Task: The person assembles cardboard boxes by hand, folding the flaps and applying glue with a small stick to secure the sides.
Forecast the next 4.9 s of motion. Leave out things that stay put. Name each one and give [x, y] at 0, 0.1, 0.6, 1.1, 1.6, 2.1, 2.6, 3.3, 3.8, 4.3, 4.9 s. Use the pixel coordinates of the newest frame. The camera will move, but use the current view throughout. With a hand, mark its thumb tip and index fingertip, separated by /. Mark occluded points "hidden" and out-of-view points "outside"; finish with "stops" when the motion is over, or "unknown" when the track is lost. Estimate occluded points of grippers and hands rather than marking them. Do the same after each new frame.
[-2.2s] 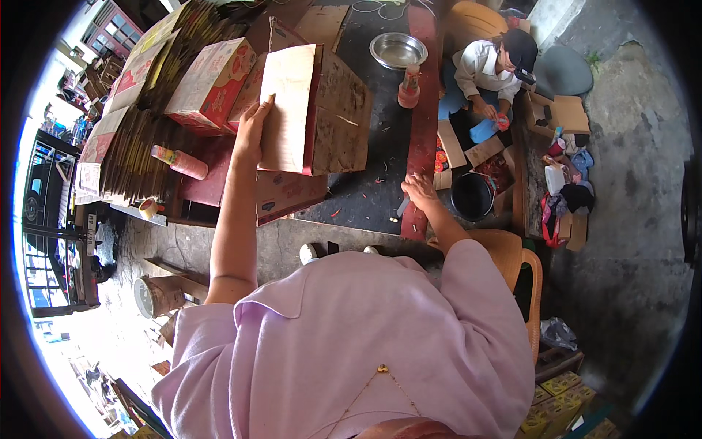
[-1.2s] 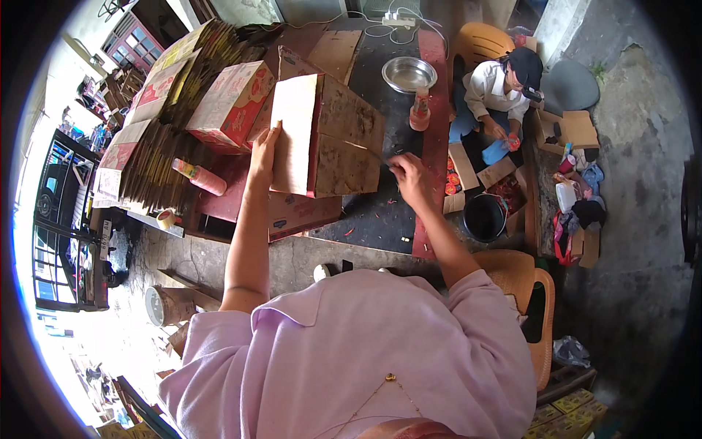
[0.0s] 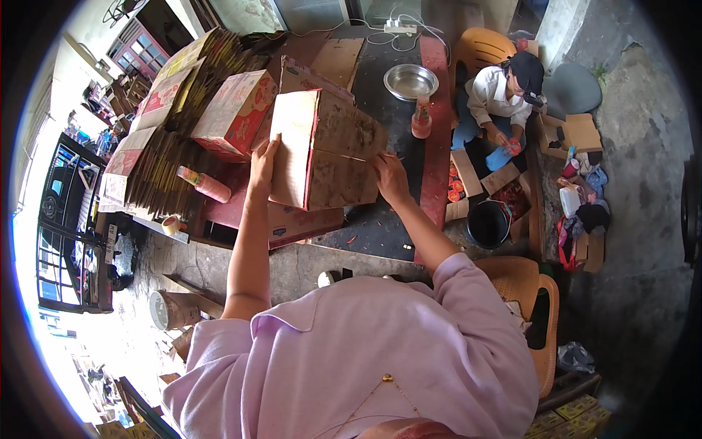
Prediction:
brown cardboard box with red print: [326, 151] [325, 153] [324, 154] [319, 153] [315, 154] [311, 154] [320, 152] [319, 157] [317, 158] [315, 161] [285, 182]
small flat metal blade (stick): [371, 160] hidden hidden hidden hidden [365, 174] [343, 158] [346, 188] [343, 187] [343, 192] [380, 188]
left hand: [277, 136]/[285, 146] [277, 138]/[283, 147] [271, 139]/[277, 150] [265, 140]/[272, 147] [260, 143]/[268, 149] [261, 146]/[271, 149] [280, 142]/[287, 154] [281, 146]/[288, 159] [277, 148]/[284, 163] [269, 150]/[279, 158] [220, 186]/[231, 189]
right hand: [379, 172]/[375, 161] [378, 173]/[374, 162] [384, 172]/[380, 166] [399, 184]/[398, 182] [387, 175]/[385, 173] [363, 176]/[366, 173] [345, 168]/[348, 168] [347, 201]/[349, 196] [345, 199]/[347, 196] [351, 202]/[350, 199] [386, 192]/[389, 191]

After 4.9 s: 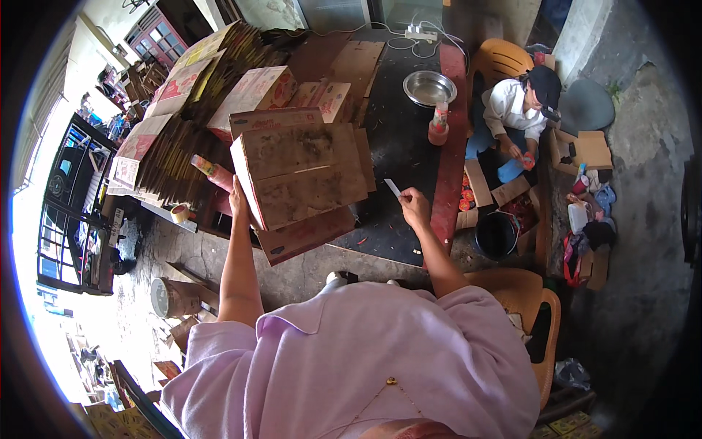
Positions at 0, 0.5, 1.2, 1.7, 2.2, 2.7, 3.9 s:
small flat metal blade (stick): [395, 191] [373, 180] [353, 168] [361, 205] [351, 167] [354, 179] [355, 177]
left hand: [235, 176]/[245, 180] [238, 183]/[249, 186] [260, 193]/[247, 181] [251, 191]/[251, 189] [254, 188]/[257, 184] [252, 189]/[256, 185] [246, 183]/[258, 183]
right hand: [400, 195]/[403, 195] [381, 186]/[381, 183] [365, 178]/[366, 173] [372, 209]/[369, 206] [365, 178]/[364, 173] [368, 189]/[367, 185] [369, 189]/[368, 185]

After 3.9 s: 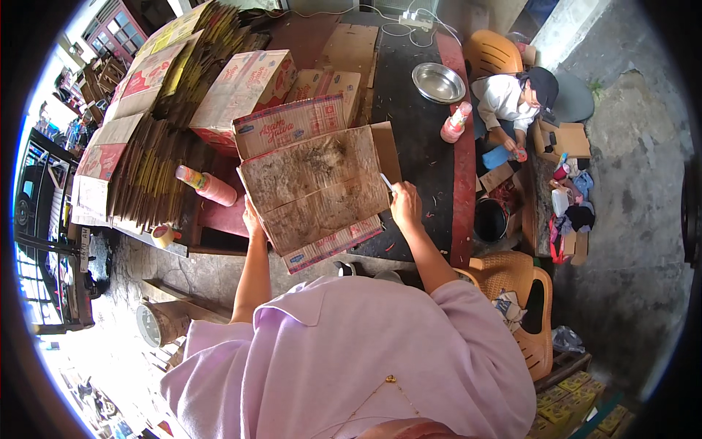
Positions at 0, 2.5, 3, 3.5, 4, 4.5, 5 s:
brown cardboard box with red print: [315, 189] [366, 153] [371, 154] [376, 146] [380, 141] [380, 139] [389, 145]
small flat metal blade (stick): [387, 183] [425, 204] stops
left hand: [249, 197]/[260, 193] [339, 142]/[317, 164] [350, 137]/[326, 161] [363, 130]/[329, 145] [374, 122]/[339, 140] [368, 120]/[334, 137] [387, 127]/[354, 141]
right hand: [397, 193]/[396, 189] [386, 174]/[387, 149] [414, 170]/[411, 156] [426, 161]/[418, 151] [441, 174]/[442, 169] [444, 211]/[444, 205] [453, 219]/[448, 215]

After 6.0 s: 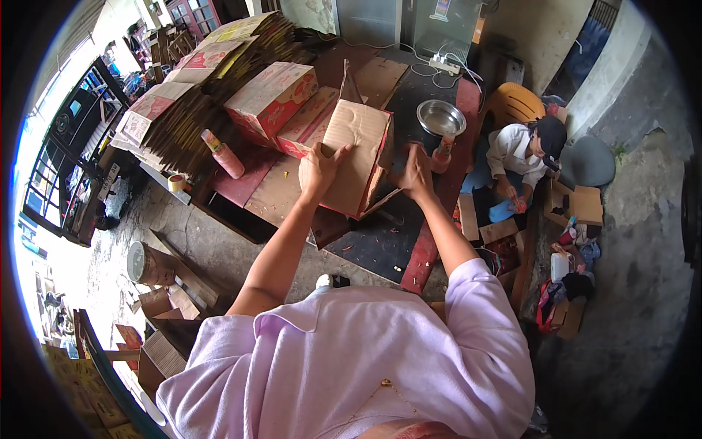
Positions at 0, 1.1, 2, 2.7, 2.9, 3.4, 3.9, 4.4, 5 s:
brown cardboard box with red print: [354, 159] [353, 162] [357, 161] [388, 174] [388, 177] stops
small flat metal blade (stick): [391, 218] [388, 216] [398, 222] [442, 191] [432, 193] [435, 202] [421, 233] [431, 202] [435, 208]
left hand: [351, 147]/[326, 154] [340, 145]/[317, 155] [352, 149]/[327, 157] [393, 173]/[379, 160] [397, 183]/[383, 169] [402, 189]/[390, 179] [398, 182]/[386, 175] [399, 186]/[389, 178] [401, 188]/[390, 179]
right hand: [391, 169]/[406, 147] [397, 217]/[401, 217] [407, 228]/[412, 225] [441, 207]/[447, 208] [432, 210]/[439, 211] [434, 216]/[439, 217] [421, 235]/[427, 234] [432, 220]/[437, 221] [435, 225]/[439, 226]

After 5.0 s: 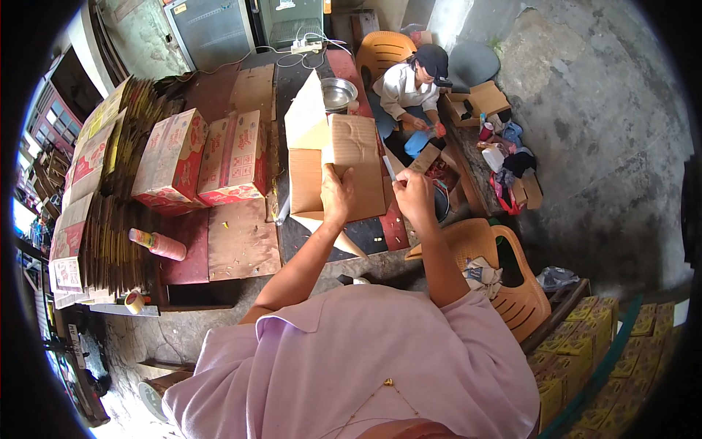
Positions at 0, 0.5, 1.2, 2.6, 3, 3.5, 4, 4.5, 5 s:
brown cardboard box with red print: [337, 168] [336, 169] [336, 170] [279, 177] [279, 173] [290, 166] [310, 161] [302, 167] [288, 184]
small flat metal blade (stick): [389, 169] [386, 171] [385, 174] [362, 210] stops
left hand: [350, 170]/[334, 168] [346, 169]/[329, 169] [344, 172]/[329, 171] [242, 178]/[236, 191] [251, 170]/[241, 184] [268, 161]/[255, 172] [297, 155]/[284, 162] [283, 169]/[274, 169] [255, 181]/[244, 187]
right hand: [397, 183]/[400, 181] [395, 184]/[396, 182] [393, 187]/[394, 185] [326, 162]/[332, 149] [298, 167]/[296, 127] [320, 160]/[311, 143] [345, 137]/[340, 139] [341, 158]/[344, 138] [348, 119]/[361, 116]

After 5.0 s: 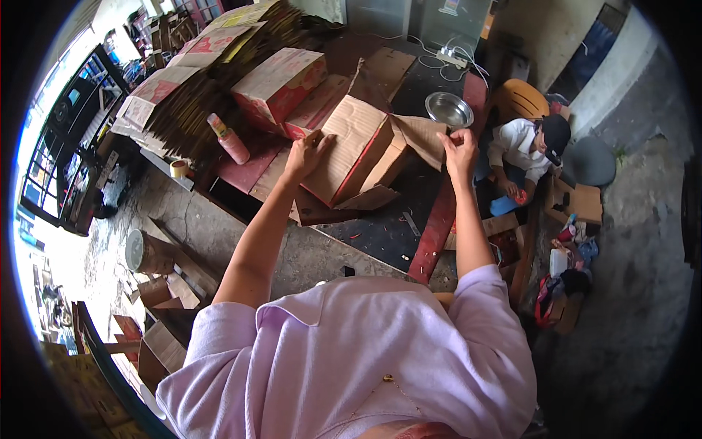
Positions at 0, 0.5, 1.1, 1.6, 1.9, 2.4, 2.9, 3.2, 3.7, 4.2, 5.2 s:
brown cardboard box with red print: [356, 156] [356, 159] [353, 157] [352, 159] [351, 157] [358, 152] [370, 141] [380, 133] [380, 112] [383, 110] [355, 76]
left hand: [331, 136]/[321, 136] [336, 145]/[325, 141] [329, 141]/[318, 140] [313, 138]/[307, 141] [311, 138]/[305, 146] [322, 136]/[312, 143] [330, 123]/[318, 131] [336, 113]/[323, 117] [332, 99]/[317, 103] [349, 118]/[331, 105] [335, 92]/[321, 87]
right hand: [441, 133]/[455, 137] [415, 114]/[415, 110] [391, 167]/[388, 164] [407, 191]/[411, 190] [406, 201]/[408, 194] [372, 168]/[369, 162] [403, 156]/[408, 149] [421, 150]/[431, 146] [428, 138]/[441, 139] [435, 135]/[446, 142] [355, 121]/[379, 99]

